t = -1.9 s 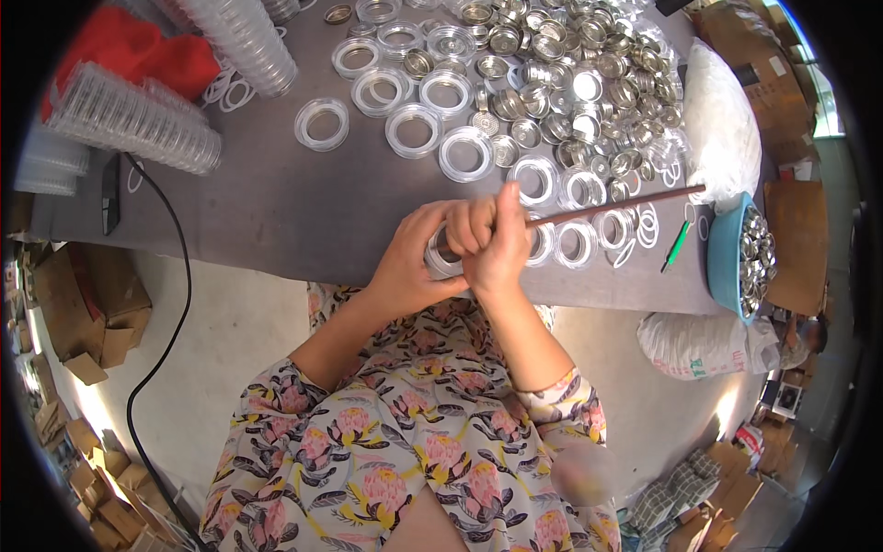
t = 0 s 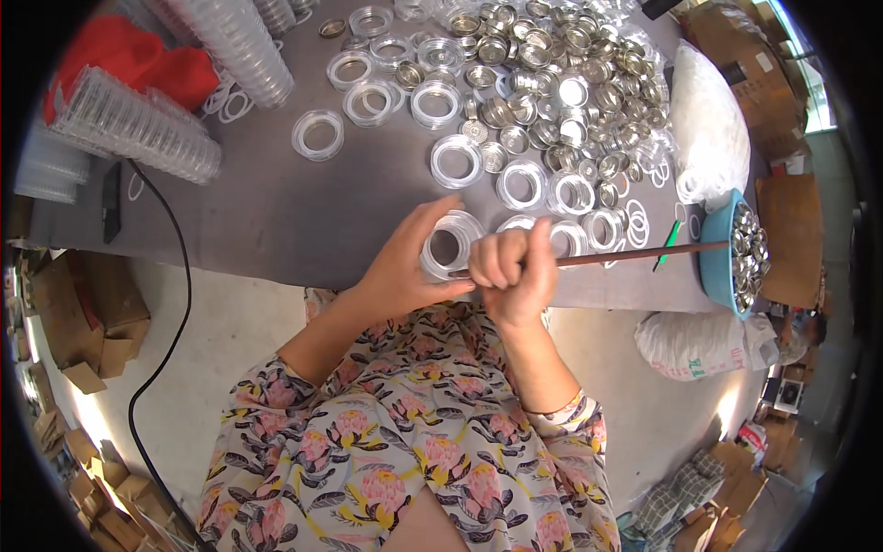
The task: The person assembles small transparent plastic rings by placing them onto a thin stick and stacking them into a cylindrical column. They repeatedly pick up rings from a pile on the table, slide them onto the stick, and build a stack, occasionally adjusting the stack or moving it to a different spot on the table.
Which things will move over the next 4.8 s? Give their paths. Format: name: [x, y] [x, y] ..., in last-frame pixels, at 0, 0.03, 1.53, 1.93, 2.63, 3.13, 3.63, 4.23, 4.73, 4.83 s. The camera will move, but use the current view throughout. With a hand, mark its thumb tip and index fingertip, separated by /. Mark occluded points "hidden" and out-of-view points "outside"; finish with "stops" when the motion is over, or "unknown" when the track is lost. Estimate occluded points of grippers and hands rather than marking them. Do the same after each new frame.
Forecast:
thin brown stick: [590, 258] [587, 256] [633, 271] [661, 281] [609, 248] [617, 206] [648, 266] [660, 287] [643, 198] [651, 204]
clear plastic ring: [317, 135] [317, 135] [335, 131] [457, 243] [461, 249] [462, 250] [458, 247] hidden hidden hidden
clear plastic ring: [455, 161] [455, 161] [455, 161] [455, 161] [455, 161] [455, 161] [455, 161] [464, 243] stops
left hand: [465, 287]/[459, 204] [465, 288]/[458, 204] [341, 175]/[345, 153] [431, 286]/[463, 247] [475, 289]/[456, 206] [477, 289]/[453, 206] [447, 215]/[445, 165] [435, 291]/[454, 272] [482, 291]/[466, 206] [480, 293]/[465, 208]
right hand: [557, 214]/[522, 279] [547, 212]/[515, 278] [611, 216]/[561, 271] [642, 222]/[587, 283] [546, 189]/[529, 262] [534, 173]/[522, 251] [631, 205]/[571, 262] [672, 233]/[605, 290] [550, 142]/[523, 225] [559, 150]/[541, 233]

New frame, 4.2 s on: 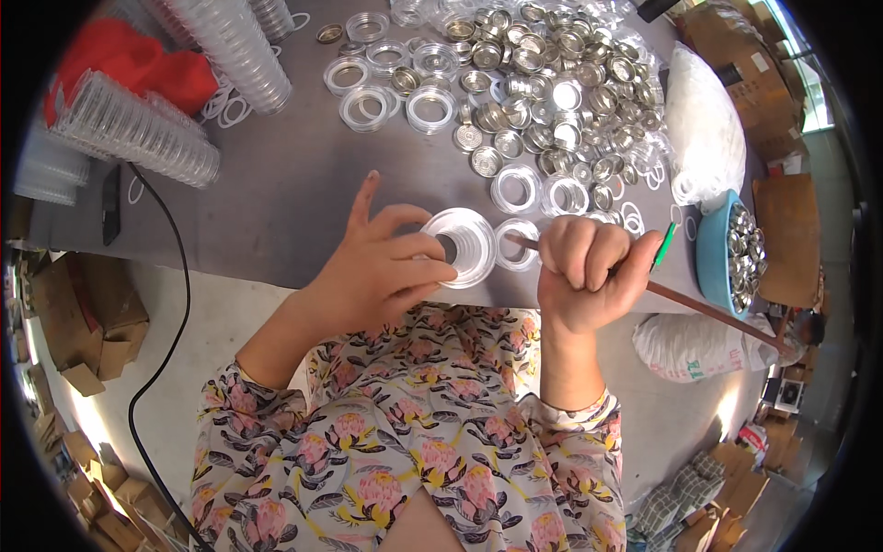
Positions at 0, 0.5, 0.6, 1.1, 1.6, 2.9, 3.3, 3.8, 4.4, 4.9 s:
thin brown stick: [651, 287] [632, 199] [640, 204] [631, 212] [662, 277] [647, 173] [601, 237] [550, 298] [462, 199] [274, 244]
stack of clear plastic rings: [461, 247] [457, 250] [460, 250] [463, 251] [458, 249] [468, 249] [464, 245] [456, 240] [365, 209] [331, 192]
clear plastic ring: [363, 108] [363, 108] [363, 108] [363, 108] [399, 112] [464, 247] [455, 244] hidden hidden hidden
left hand: [428, 294]/[447, 275] [475, 294]/[458, 210] [473, 295]/[457, 212] [473, 297]/[461, 209] [389, 164]/[400, 144] [473, 293]/[462, 198] [477, 293]/[466, 197] [411, 286]/[406, 214] [371, 240]/[329, 160] [353, 228]/[317, 175]
right hand: [662, 233]/[595, 291] [538, 146]/[513, 228] [548, 153]/[532, 235] [564, 158]/[534, 236] [658, 222]/[597, 275] [541, 120]/[520, 213] [544, 170]/[523, 256] [505, 254]/[501, 240] [420, 221]/[420, 196] [309, 226]/[304, 171]

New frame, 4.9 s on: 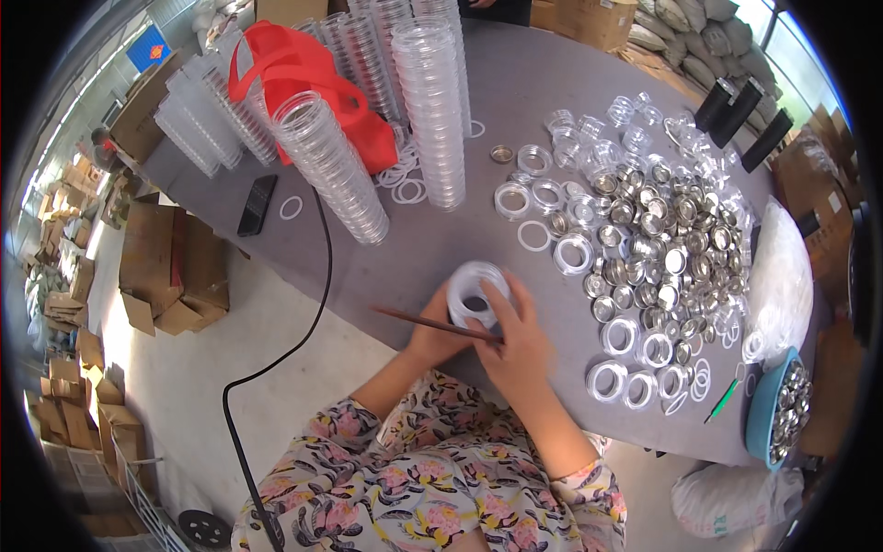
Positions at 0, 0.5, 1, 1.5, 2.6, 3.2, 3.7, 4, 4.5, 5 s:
thin brown stick: [439, 324] [443, 230] [660, 361] [661, 385] [634, 382] [631, 359] [613, 358] [634, 371] [623, 362] [618, 356]
stack of clear plastic rings: [477, 295] [417, 240] stops
clear plastic ring: [512, 200] [512, 200] [499, 194] [534, 367] stops
left hand: [488, 332]/[473, 279] [420, 282]/[397, 254] [512, 217]/[512, 203] [512, 390]/[530, 371] [518, 398]/[523, 382] [533, 399]/[539, 344] [533, 395]/[529, 364] [534, 396]/[533, 348] [534, 394]/[530, 338] [534, 395]/[530, 333]
right hand: [469, 321]/[484, 281] [448, 246]/[459, 217] [652, 335]/[613, 368] [655, 353]/[615, 389] [618, 357]/[582, 393] [601, 331]/[577, 368] [584, 338]/[557, 378] [601, 340]/[581, 378] [585, 336]/[570, 380] [581, 333]/[566, 376]

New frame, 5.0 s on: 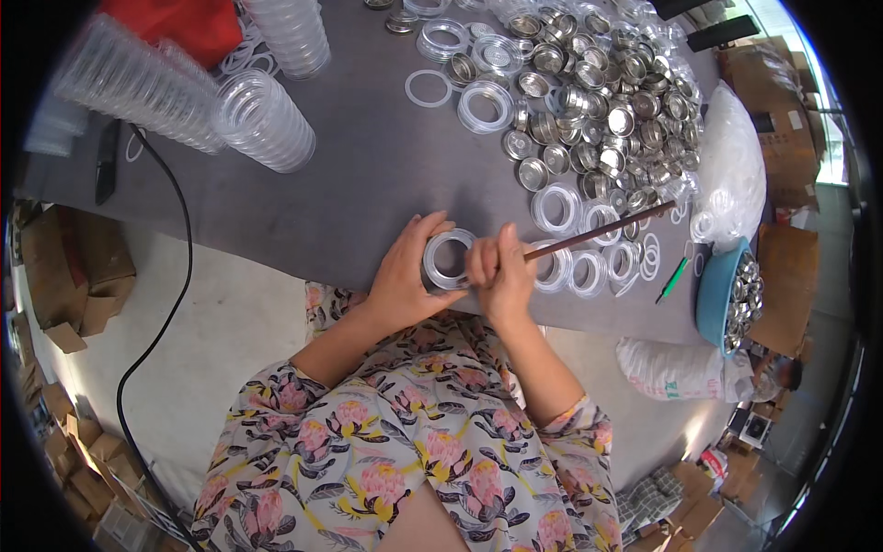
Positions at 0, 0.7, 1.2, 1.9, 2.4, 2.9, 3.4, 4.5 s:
thin brown stick: [566, 243] [519, 237] [578, 273] [461, 240] [394, 223] [628, 288] [634, 310] [589, 244]
clear plastic ring: [484, 106] [484, 106] [484, 106] [484, 106] [484, 106] [484, 106] [477, 189] [459, 261]
left hand: [459, 292]/[440, 215] [456, 286]/[436, 215] [463, 281]/[444, 215] [468, 279]/[446, 214] [468, 270]/[445, 213] [479, 232]/[465, 167] [450, 218]/[466, 211] [469, 287]/[466, 219]
right hand: [512, 214]/[497, 271] [482, 198]/[461, 254] [536, 234]/[499, 284] [479, 246]/[476, 233] [448, 254]/[455, 251] [626, 262]/[583, 276] [645, 270]/[589, 282] [558, 207]/[516, 264]

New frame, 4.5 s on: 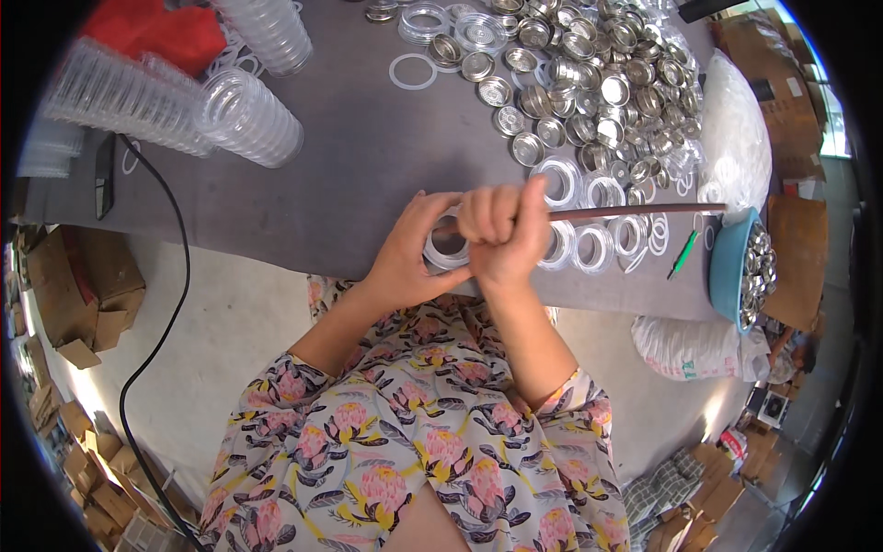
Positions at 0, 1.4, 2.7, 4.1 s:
thin brown stick: [586, 213] [569, 199] [635, 257] hidden
clear plastic ring: [552, 243] [552, 243] [468, 234] [467, 240]
right hand: [549, 176]/[510, 239] [513, 170]/[486, 234] [613, 216]/[576, 279] [562, 187]/[553, 200]

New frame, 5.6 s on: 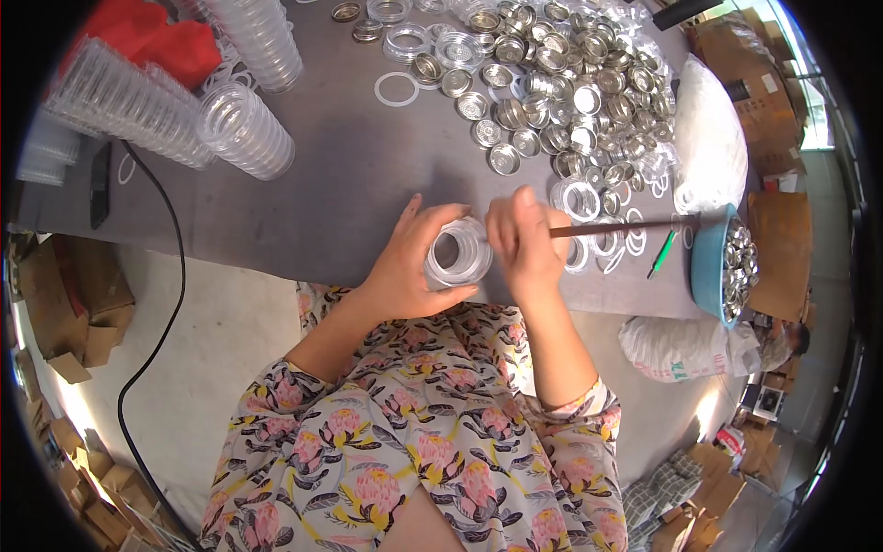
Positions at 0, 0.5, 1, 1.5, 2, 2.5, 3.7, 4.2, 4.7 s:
thin brown stick: [593, 229] [605, 231] [555, 242] [610, 312] [599, 220] [598, 206] [581, 162] [544, 173] [452, 344]
clear plastic ring: [573, 251] [573, 251] [571, 243] [459, 255] [461, 257] [460, 259] hidden [464, 252] hidden
clear plastic ring: [577, 200] [577, 200] [577, 200] [577, 200] [577, 200] [577, 200] [562, 193] [567, 198] [468, 247]
left hand: [467, 290]/[464, 212] [470, 289]/[461, 211] [468, 290]/[460, 214] [469, 296]/[470, 190] [478, 295]/[469, 200] [477, 296]/[462, 204] unknown
right hand: [526, 183]/[520, 254] [533, 177]/[517, 244] [561, 266]/[565, 254] [547, 274]/[534, 283] [557, 187]/[523, 257] [538, 174]/[512, 251] [564, 197]/[560, 194] [562, 217]/[565, 203] [502, 291]/[489, 283]

